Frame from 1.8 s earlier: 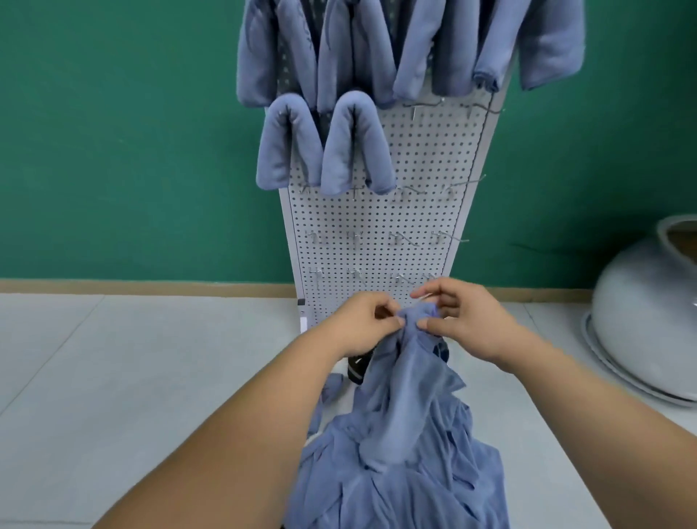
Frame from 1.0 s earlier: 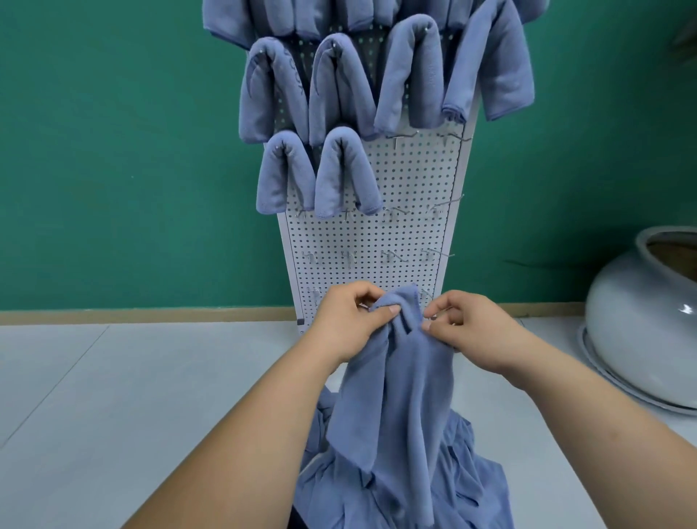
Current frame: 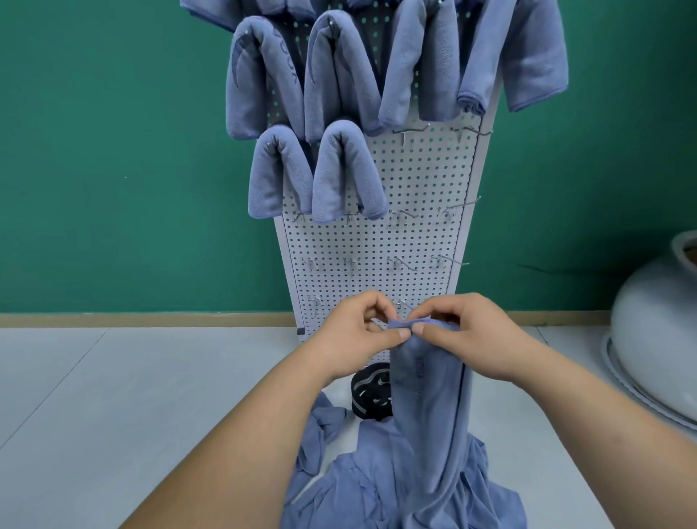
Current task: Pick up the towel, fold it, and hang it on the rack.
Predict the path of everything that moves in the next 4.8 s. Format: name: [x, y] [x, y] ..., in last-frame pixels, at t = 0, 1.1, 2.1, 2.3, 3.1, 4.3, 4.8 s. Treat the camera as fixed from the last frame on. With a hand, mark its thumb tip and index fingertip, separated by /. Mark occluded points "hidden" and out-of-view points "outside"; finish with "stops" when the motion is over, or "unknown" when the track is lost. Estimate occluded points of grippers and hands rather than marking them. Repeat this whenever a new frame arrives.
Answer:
blue towel: [429, 409] [421, 397] [410, 394] [396, 387] [385, 368] [383, 392] [405, 392]
left hand: [405, 332]/[393, 322] [401, 327]/[409, 319] [378, 316]/[377, 319] [336, 300]/[334, 309] [345, 311]/[345, 310] [399, 318]/[402, 302] [406, 323]/[404, 305]
right hand: [418, 327]/[409, 329] [403, 323]/[406, 330] [414, 328]/[422, 330] [444, 319]/[450, 323] [446, 308]/[431, 297] [414, 324]/[419, 333] [410, 326]/[423, 327]

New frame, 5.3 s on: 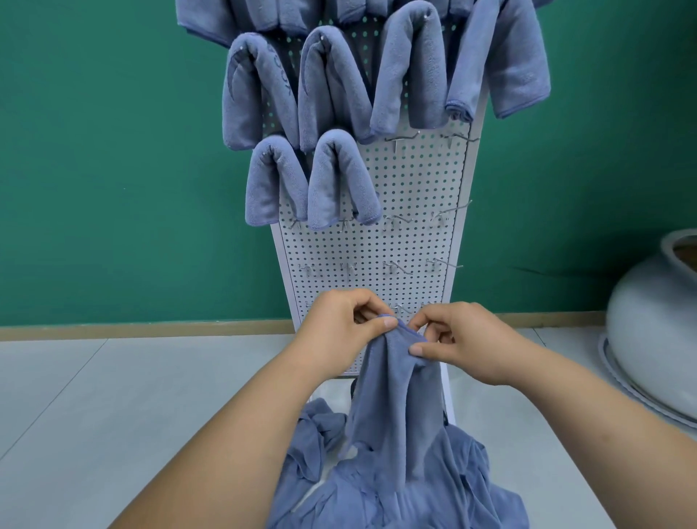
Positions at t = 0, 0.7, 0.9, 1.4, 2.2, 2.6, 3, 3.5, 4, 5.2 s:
blue towel: [395, 398] [392, 363] [386, 359] [385, 356] [402, 337] [403, 345] [397, 381] [398, 386] [416, 371] [397, 357]
left hand: [391, 322]/[390, 320] [285, 300]/[285, 302] [282, 298]/[280, 301] [279, 308]/[282, 305] [274, 271]/[283, 279] [346, 284]/[346, 291] [392, 303]/[395, 298] [393, 311]/[400, 312] [365, 345]/[367, 336] [351, 306]/[354, 295]
right hand: [410, 350]/[415, 339] [469, 348]/[485, 352] [485, 324]/[485, 331] [491, 312]/[489, 293] [514, 251]/[496, 270] [461, 270]/[463, 281] [412, 303]/[410, 297] [406, 315]/[403, 306] [436, 305]/[430, 301] [457, 315]/[454, 313]

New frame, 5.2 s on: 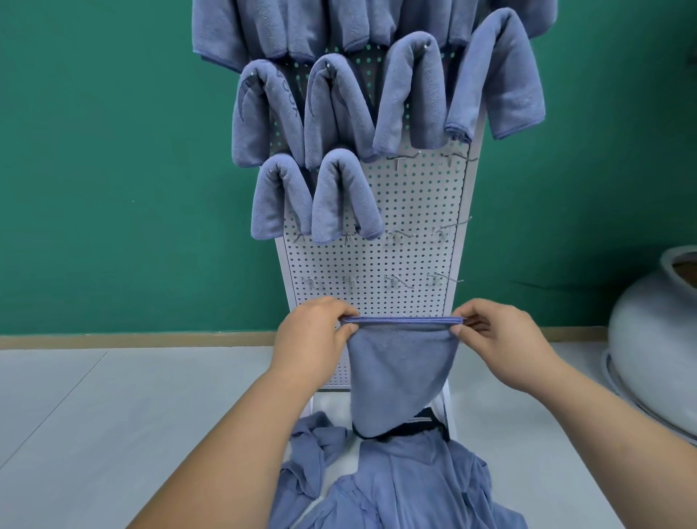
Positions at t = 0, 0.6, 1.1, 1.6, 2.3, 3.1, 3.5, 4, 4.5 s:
blue towel: [397, 371] [423, 423] [390, 388] [392, 361] [411, 336] [410, 347] [414, 321] [414, 333] [411, 316]
left hand: [353, 319]/[356, 309] [400, 349]/[401, 328] [409, 321]/[415, 318] [322, 299]/[326, 297] [306, 283]/[305, 287] [337, 348]/[346, 323] [332, 303]/[334, 311] [337, 309]/[327, 324] [395, 328]/[390, 295]
right hand: [457, 330]/[455, 328] [410, 344]/[404, 336] [406, 382]/[402, 371] [461, 376]/[489, 379] [482, 288]/[486, 302] [474, 353]/[471, 324] [490, 306]/[487, 306] [479, 314]/[493, 322] [420, 319]/[435, 312]

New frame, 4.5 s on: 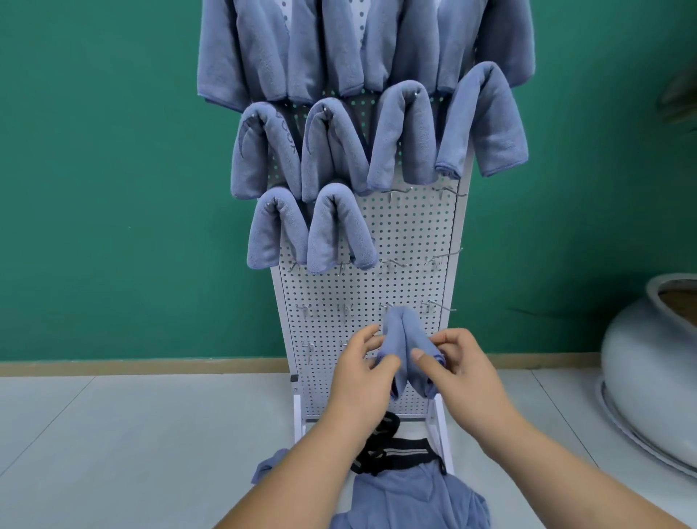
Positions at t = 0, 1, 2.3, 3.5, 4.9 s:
blue towel: [405, 344] [419, 226] [399, 214] stops
blue towel with yoga logo: hidden hidden hidden outside [410, 442]
left hand: [389, 360]/[384, 326] [393, 238]/[396, 205] [379, 383]/[376, 362] outside [367, 388]/[356, 386]
right hand: [414, 352]/[429, 344] [437, 223]/[426, 202] [422, 381]/[421, 353] outside/[412, 525] [438, 377]/[444, 386]

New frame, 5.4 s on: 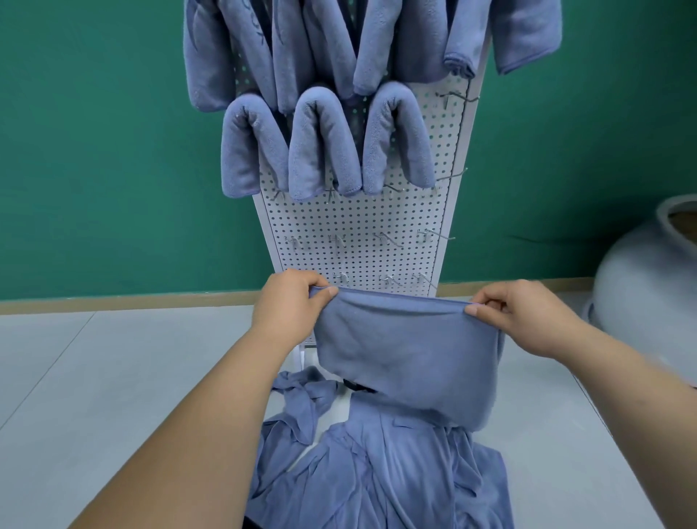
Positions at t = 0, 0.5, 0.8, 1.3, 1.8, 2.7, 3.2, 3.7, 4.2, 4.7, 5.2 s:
blue towel with yoga logo: [412, 351] [411, 389] [401, 356] [420, 376] [396, 341] [395, 388] [413, 374] [391, 378] [412, 375] [392, 338] [378, 336]
left hand: [332, 287]/[329, 295] [394, 307]/[395, 310] [332, 280]/[335, 285] [391, 308]/[393, 313] [310, 282]/[319, 286] [392, 306]/[386, 290] [406, 302]/[408, 291] [406, 316]/[402, 300] [400, 309]/[399, 310] [305, 264]/[306, 268] [281, 259]/[285, 263]
right hand: [468, 309]/[478, 320] [416, 310]/[422, 319] [456, 302]/[464, 314] [416, 315]/[421, 320] [475, 299]/[484, 305] [405, 308]/[411, 310] [408, 306]/[423, 298] [411, 312]/[418, 313] [409, 309]/[412, 309] [467, 310]/[474, 312] [455, 337]/[464, 322]

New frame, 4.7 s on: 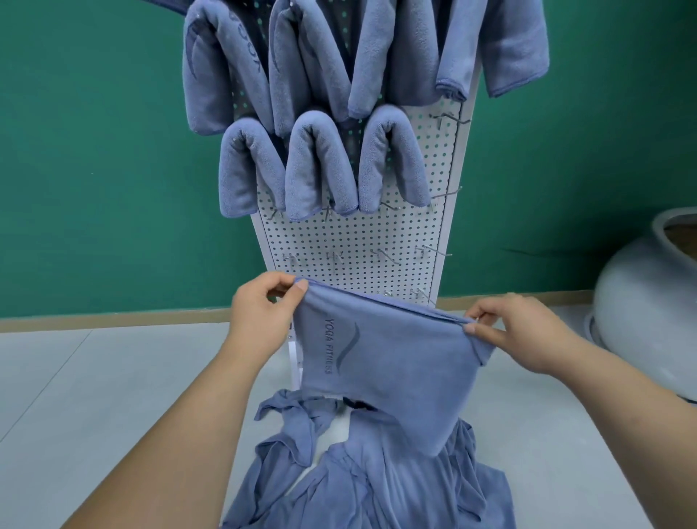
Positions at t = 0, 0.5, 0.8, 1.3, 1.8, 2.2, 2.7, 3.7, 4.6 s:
blue towel with yoga logo: [390, 358] [376, 355] [372, 347] [386, 337] [394, 332] [414, 347] [396, 346] [403, 363] [406, 359]
left hand: [302, 283]/[303, 287] [278, 278]/[282, 282] [276, 282]/[279, 283] [278, 285]/[280, 284] [293, 280]/[298, 288] [302, 283]/[307, 293] [393, 311]/[393, 310] [373, 322]/[377, 310] [345, 327]/[353, 318]
right hand: [465, 328]/[472, 330] [454, 356]/[463, 340] [465, 319]/[472, 318] [488, 296]/[487, 298] [511, 281]/[504, 292] [501, 264]/[493, 271] [416, 307]/[410, 301] [421, 306]/[416, 304] [444, 313]/[440, 315]

